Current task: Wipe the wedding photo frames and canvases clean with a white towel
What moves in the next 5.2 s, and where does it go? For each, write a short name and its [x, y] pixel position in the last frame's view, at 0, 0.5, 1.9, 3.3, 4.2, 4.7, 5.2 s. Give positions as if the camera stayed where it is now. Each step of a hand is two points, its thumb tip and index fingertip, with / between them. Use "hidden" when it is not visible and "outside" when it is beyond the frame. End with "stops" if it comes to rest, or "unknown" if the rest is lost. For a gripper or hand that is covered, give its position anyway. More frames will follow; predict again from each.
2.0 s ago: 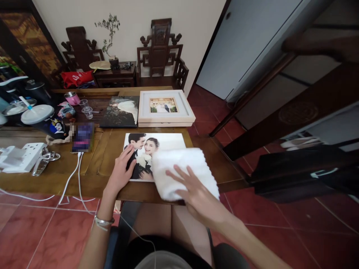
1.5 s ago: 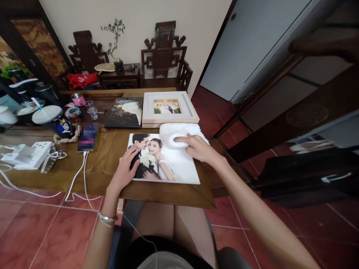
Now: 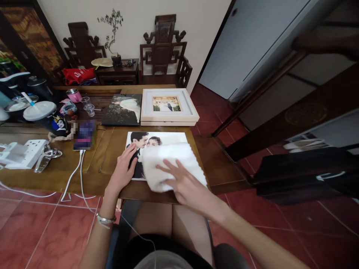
white towel: [172, 167] [149, 156] [163, 137] [167, 170] [167, 178] [157, 135] [188, 140]
left hand: [137, 158]/[140, 147] [122, 153]/[128, 139] [139, 157]/[141, 147] [137, 156]/[140, 145] [135, 154]/[140, 144] [139, 157]/[142, 147] [139, 157]/[142, 147]
right hand: [181, 187]/[160, 185] [146, 177]/[136, 175] [165, 146]/[148, 142] [175, 193]/[153, 191] [179, 201]/[155, 205] [156, 147]/[141, 144] [198, 155]/[177, 149]

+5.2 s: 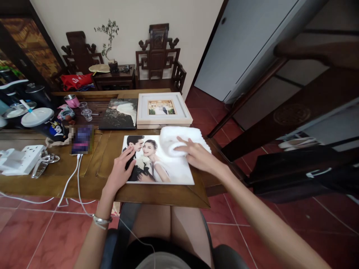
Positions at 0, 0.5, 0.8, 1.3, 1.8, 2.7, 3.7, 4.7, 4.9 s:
white towel: [183, 142] [182, 158] [176, 137] [189, 181] [177, 148] [171, 149] [162, 167] [167, 180] [180, 160]
right hand: [193, 157]/[172, 151] [196, 174]/[171, 172] [184, 146]/[165, 144] [204, 209]/[180, 209] [179, 160]/[162, 155] [174, 165]/[155, 162] [167, 189]/[147, 186] [184, 203]/[163, 210] [192, 181]/[170, 178]

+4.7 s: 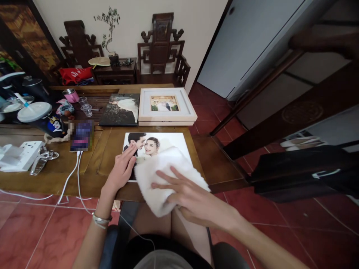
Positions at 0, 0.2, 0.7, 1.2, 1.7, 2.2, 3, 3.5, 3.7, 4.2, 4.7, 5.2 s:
white towel: [169, 179] [184, 159] [150, 136] [203, 131] [187, 166] [178, 133] [178, 140] [185, 181] [174, 149] [172, 158] [164, 140] [170, 177]
right hand: [187, 204]/[166, 210] [196, 181]/[172, 177] [151, 150]/[135, 146] [211, 154]/[194, 151] [200, 188]/[174, 185] [187, 144]/[166, 140] [184, 153]/[164, 149] [192, 208]/[174, 208] [182, 174]/[161, 171] [171, 179]/[156, 174] [162, 156]/[148, 150] [178, 205]/[157, 201]

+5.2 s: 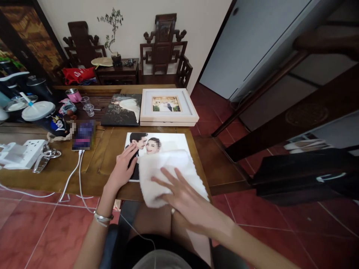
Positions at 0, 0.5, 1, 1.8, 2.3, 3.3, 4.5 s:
white towel: [171, 177] [158, 143] [164, 178] [152, 135] [186, 159] [191, 182] [184, 154]
right hand: [178, 206]/[157, 201] [160, 155]/[148, 148] [181, 202]/[160, 207] [150, 147]/[137, 143] [188, 176]/[173, 172] [205, 215]/[183, 212] [184, 168]/[168, 164]

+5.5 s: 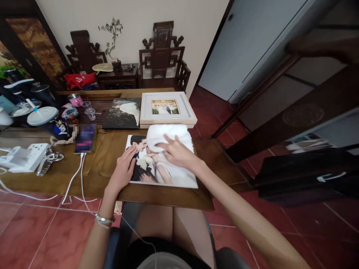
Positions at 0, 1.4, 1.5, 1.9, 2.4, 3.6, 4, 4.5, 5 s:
white towel: [169, 140] [172, 175] [178, 164] [149, 156] [178, 160] [182, 178] [179, 139] [189, 178] [180, 143]
left hand: [136, 159]/[140, 148] [135, 158]/[140, 148] [135, 158]/[140, 148] [123, 154]/[129, 142] [138, 160]/[141, 149] [137, 159]/[139, 146] stops
right hand: [167, 152]/[154, 147] [181, 202]/[163, 200] [181, 184]/[165, 179] [148, 177]/[137, 174] [183, 181]/[167, 180] [191, 205]/[172, 205] [180, 149]/[167, 146] [201, 207]/[185, 208] [181, 156]/[168, 152]

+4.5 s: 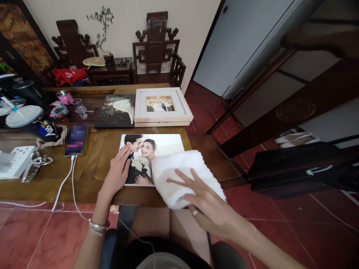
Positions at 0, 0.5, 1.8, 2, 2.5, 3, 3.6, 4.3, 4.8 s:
white towel: [186, 179] [176, 142] [174, 184] [166, 152] [166, 171] [155, 139] [177, 171] [156, 183] [165, 145]
right hand: [198, 208]/[183, 210] [178, 156]/[164, 151] [186, 216]/[166, 216] [166, 170]/[151, 168] [169, 198]/[152, 194] [153, 152]/[141, 148] [186, 196]/[168, 196] [165, 214]/[147, 213] [160, 158]/[148, 153]

